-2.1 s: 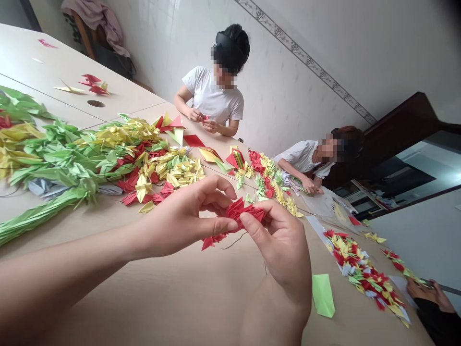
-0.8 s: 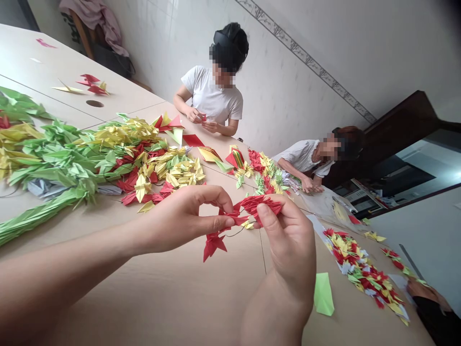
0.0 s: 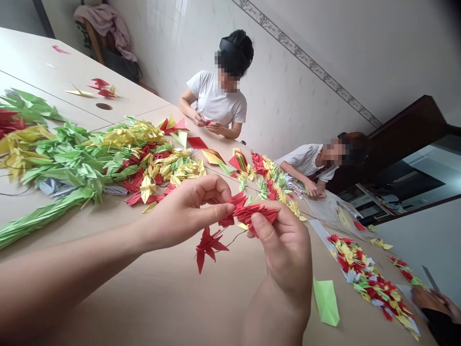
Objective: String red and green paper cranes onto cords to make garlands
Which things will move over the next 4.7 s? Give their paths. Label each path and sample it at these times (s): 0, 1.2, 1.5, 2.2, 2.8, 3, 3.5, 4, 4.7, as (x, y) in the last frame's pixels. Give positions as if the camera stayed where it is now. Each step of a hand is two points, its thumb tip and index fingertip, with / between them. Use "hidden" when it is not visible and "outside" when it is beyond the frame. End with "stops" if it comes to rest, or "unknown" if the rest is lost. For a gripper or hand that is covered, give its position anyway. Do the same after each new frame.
string of red paper cranes: (251, 213) (260, 210) (265, 210) (255, 213) (250, 211) (251, 211) (268, 208) (274, 207) (275, 208)
left hand: (240, 206)/(228, 207) (246, 222)/(238, 219) (245, 215)/(232, 215) (242, 207)/(233, 206) (243, 214)/(231, 195) (243, 214)/(235, 187) (241, 243)/(246, 198) (239, 236)/(246, 223) (243, 212)/(237, 212)
right hand: (254, 211)/(248, 213) (270, 210)/(271, 219) (278, 209)/(277, 216) (262, 209)/(262, 220) (252, 210)/(256, 216) (252, 210)/(256, 219) (277, 206)/(280, 210) (284, 207)/(287, 210) (285, 207)/(287, 208)

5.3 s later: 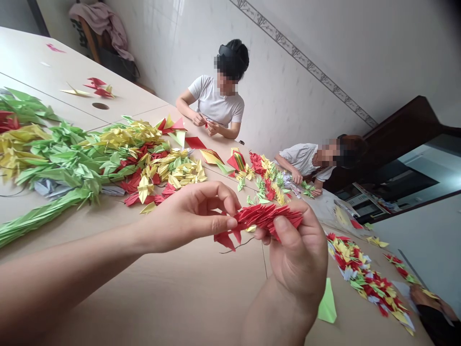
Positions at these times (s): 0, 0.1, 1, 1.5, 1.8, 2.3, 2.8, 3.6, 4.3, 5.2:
string of red paper cranes: (264, 216) (263, 216) (268, 214) (254, 213) (254, 209) (244, 207) (246, 207) (254, 205) (263, 207) (258, 207)
left hand: (242, 221)/(232, 219) (240, 219)/(234, 216) (241, 225)/(232, 219) (239, 211)/(228, 204) (237, 213)/(241, 203) (239, 209)/(236, 188) (239, 211)/(241, 180) (235, 203)/(232, 160) (239, 218)/(243, 202) (235, 204)/(244, 202)
right hand: (274, 213)/(275, 218) (276, 213)/(277, 216) (281, 211)/(283, 215) (264, 211)/(265, 213) (264, 206)/(269, 209) (251, 204)/(256, 210) (249, 207)/(248, 187) (257, 205)/(253, 199) (276, 202)/(269, 202) (271, 202)/(267, 200)

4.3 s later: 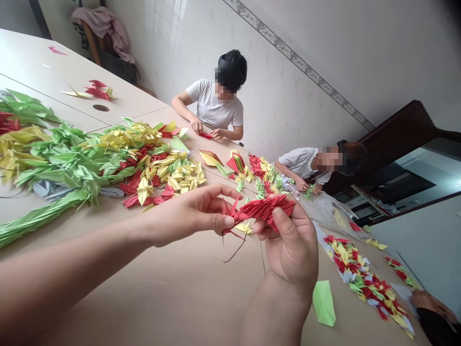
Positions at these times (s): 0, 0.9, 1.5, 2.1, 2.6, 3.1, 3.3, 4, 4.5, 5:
string of red paper cranes: (262, 209) (256, 209) (256, 207) (259, 207) (265, 204) (262, 205) (255, 207) (247, 208) (260, 205) (262, 205)
left hand: (238, 220)/(242, 203) (234, 205)/(244, 204) (239, 226)/(250, 207) (232, 216)/(245, 197) (231, 212)/(243, 196) (235, 201)/(234, 210) (236, 200)/(233, 208) (235, 212)/(226, 209) (238, 227)/(242, 192) (234, 223)/(237, 214)
right hand: (274, 204)/(268, 204) (270, 204)/(265, 201) (270, 202)/(263, 201) (272, 200)/(268, 199) (278, 199)/(274, 197) (275, 198)/(269, 196) (264, 203)/(259, 200) (254, 203)/(250, 201) (274, 197)/(271, 195) (276, 196)/(273, 195)

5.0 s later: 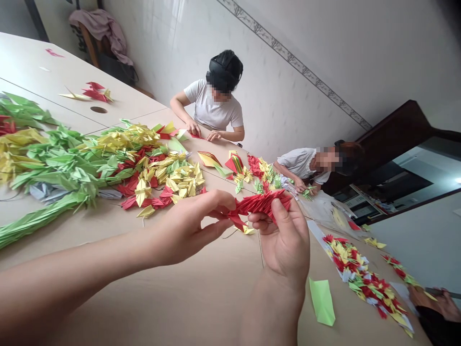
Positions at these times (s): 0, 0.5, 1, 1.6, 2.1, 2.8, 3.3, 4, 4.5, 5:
string of red paper cranes: (259, 205) (256, 206) (257, 208) (258, 208) (258, 210) (257, 208) (249, 205) stops
left hand: (231, 223)/(234, 214) (236, 208)/(233, 204) (230, 199)/(239, 216) (227, 192)/(234, 211) (233, 214)/(224, 214) (226, 211)/(227, 213) (219, 200)/(228, 199) (222, 203)/(225, 206) (227, 205)/(220, 213) (226, 202)/(220, 203)
right hand: (273, 196)/(270, 195) (271, 199)/(265, 198) (271, 198)/(265, 199) (271, 200)/(265, 199) (271, 202)/(266, 200) (268, 199)/(266, 197) (258, 199)/(258, 195) (266, 194)/(262, 195) (265, 196)/(261, 195) (265, 198)/(262, 195)

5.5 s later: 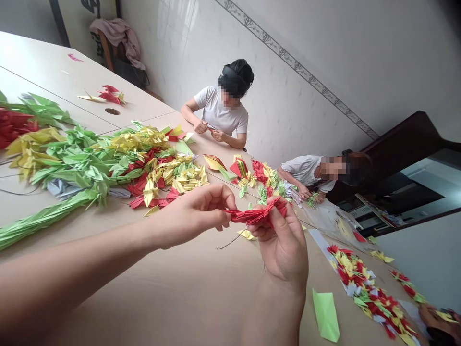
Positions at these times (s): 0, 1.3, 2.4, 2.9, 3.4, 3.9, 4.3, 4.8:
left hand: (234, 218)/(232, 214) (230, 214)/(230, 220) (238, 218)/(232, 216) (234, 219)/(233, 219) (237, 219)/(231, 219) (233, 216)/(235, 216) (237, 213)/(242, 207) (243, 209)/(232, 211)
right hand: (271, 204)/(268, 202) (276, 207)/(275, 203) (274, 207)/(270, 205) (276, 208)/(271, 206) (270, 207)/(268, 204) (262, 214)/(267, 204) (257, 219)/(260, 208) (262, 210)/(262, 208)

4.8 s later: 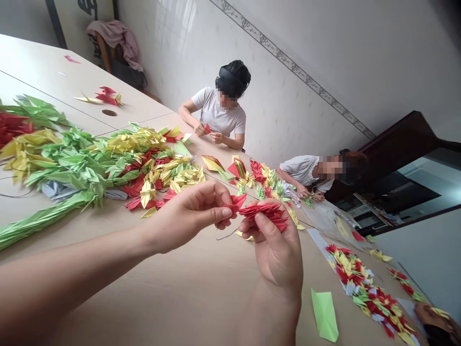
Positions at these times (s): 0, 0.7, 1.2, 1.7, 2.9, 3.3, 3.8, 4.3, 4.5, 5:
string of red paper cranes: (261, 212) (256, 215) (253, 216) (253, 210) (258, 217) (262, 213) (266, 217) (255, 226) (253, 225) (266, 224)
left hand: (238, 210)/(228, 212) (227, 216)/(228, 221) (230, 214)/(230, 210) (234, 215)/(230, 208) (231, 215)/(241, 212) (229, 215)/(236, 221) (232, 223)/(244, 233) (234, 229)/(233, 223) (235, 225)/(233, 220) (231, 220)/(236, 225)
right hand: (258, 210)/(258, 208) (250, 211)/(251, 208) (247, 213)/(250, 209) (251, 211)/(252, 209) (255, 215)/(257, 215) (259, 210)/(260, 210) (259, 215)/(259, 213) (249, 222)/(250, 221) (244, 225)/(244, 221) (259, 218)/(260, 215)

